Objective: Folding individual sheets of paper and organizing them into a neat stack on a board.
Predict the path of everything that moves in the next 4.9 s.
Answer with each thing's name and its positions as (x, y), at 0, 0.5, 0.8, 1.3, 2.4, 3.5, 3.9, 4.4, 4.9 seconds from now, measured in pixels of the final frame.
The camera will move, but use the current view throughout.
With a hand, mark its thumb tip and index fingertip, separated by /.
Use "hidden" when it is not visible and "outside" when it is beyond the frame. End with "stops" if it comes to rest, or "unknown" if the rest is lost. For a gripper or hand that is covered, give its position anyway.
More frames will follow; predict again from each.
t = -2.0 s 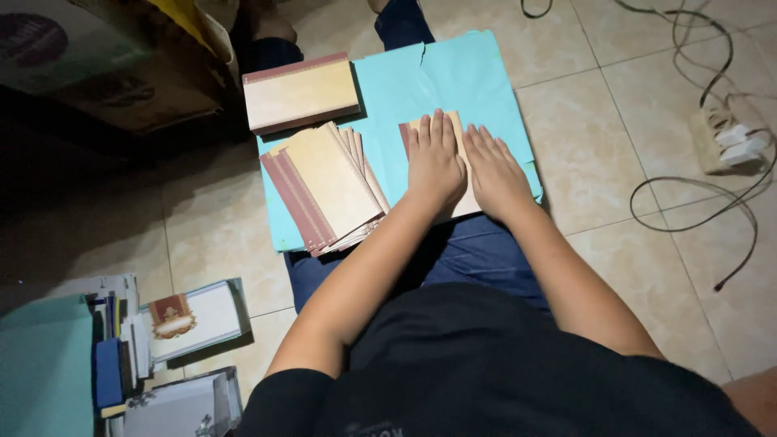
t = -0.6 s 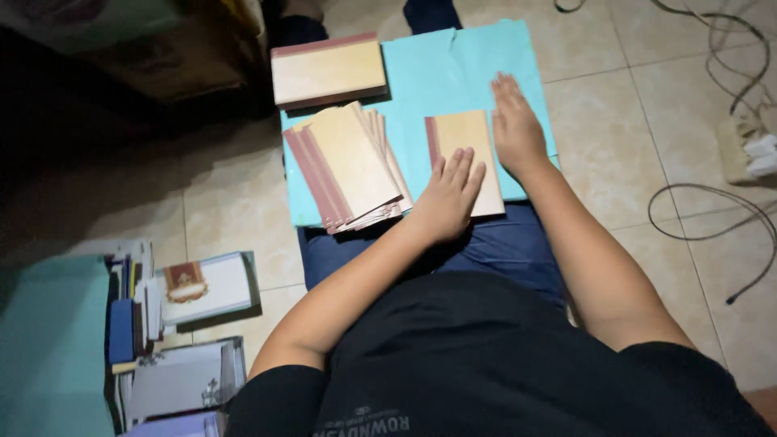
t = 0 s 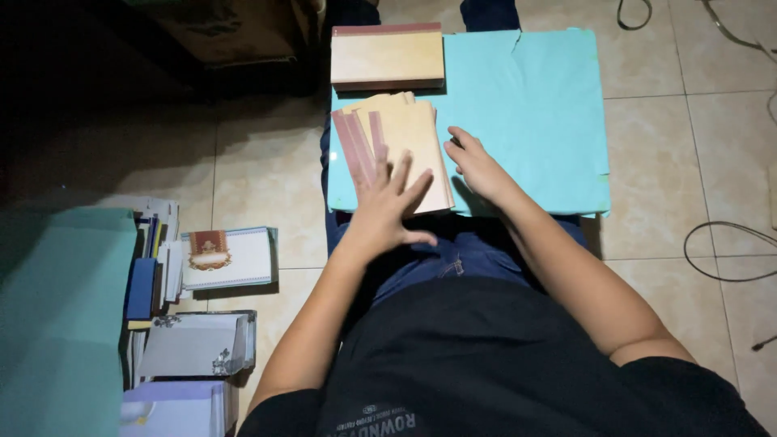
thin pile of folded cream and maroon sheets: (376, 148) (335, 173) (390, 131) (451, 166) (475, 148) (461, 160) (471, 154) (466, 156) (459, 189)
left hand: (435, 247)/(431, 174) (335, 178)/(317, 162) (401, 166)/(381, 151) (421, 173)/(410, 123) (439, 162)/(407, 108) (428, 167)/(438, 158) (433, 162)/(436, 159) (424, 167)/(432, 158) (426, 184)/(436, 163)
right hand: (444, 143)/(450, 130) (371, 175)/(380, 141) (415, 171)/(420, 161) (502, 171)/(491, 158) (529, 165)/(574, 93) (466, 155)/(471, 139) (519, 145)/(522, 141) (532, 174)/(582, 110) (500, 176)/(493, 157)

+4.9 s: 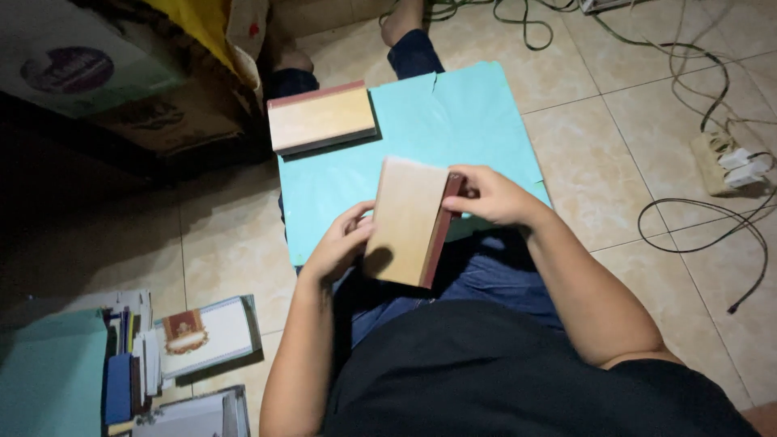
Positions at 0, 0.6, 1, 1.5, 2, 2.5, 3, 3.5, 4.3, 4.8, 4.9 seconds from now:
thin pile of folded cream and maroon sheets: (410, 222) (331, 162) (317, 112) (312, 131) (307, 132) (327, 161) (413, 201) (411, 183) (405, 177) (408, 187) (408, 190)
thick stack of folded cream and maroon sheets: (321, 117) (321, 117) (315, 123) (310, 129) (316, 154) (332, 174) (410, 185) (406, 165) (403, 164) (405, 174) (405, 176)
left hand: (375, 224)/(382, 203) (309, 170)/(298, 165) (243, 101)/(243, 111) (283, 137)/(259, 120) (277, 144)/(252, 127) (305, 170)/(265, 145) (383, 221)/(321, 169) (375, 207)/(361, 179) (376, 199)/(325, 149) (377, 204)/(318, 152) (382, 213)/(361, 167)
right hand: (438, 204)/(429, 188) (385, 169)/(379, 147) (357, 103)/(347, 90) (348, 123)/(355, 112) (336, 121)/(345, 93) (357, 150)/(365, 109) (457, 211)/(450, 156) (443, 197)/(446, 155) (438, 192)/(443, 140) (445, 199)/(470, 126) (435, 204)/(440, 156)

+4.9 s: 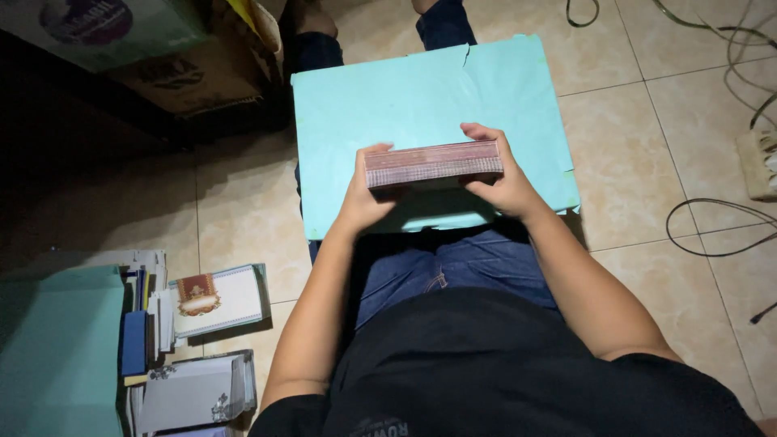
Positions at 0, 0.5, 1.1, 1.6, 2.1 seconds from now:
thin pile of folded cream and maroon sheets: (433, 170) (431, 166) (381, 137) (208, 174) (235, 212)
left hand: (403, 192)/(385, 142) (399, 188)/(380, 163) (405, 186)/(388, 175) (221, 201)/(211, 213) (248, 203)/(241, 222)
right hand: (460, 187)/(471, 136) (479, 186)/(466, 141) (421, 158)/(421, 135) (350, 175)/(346, 154) (360, 187)/(352, 176)

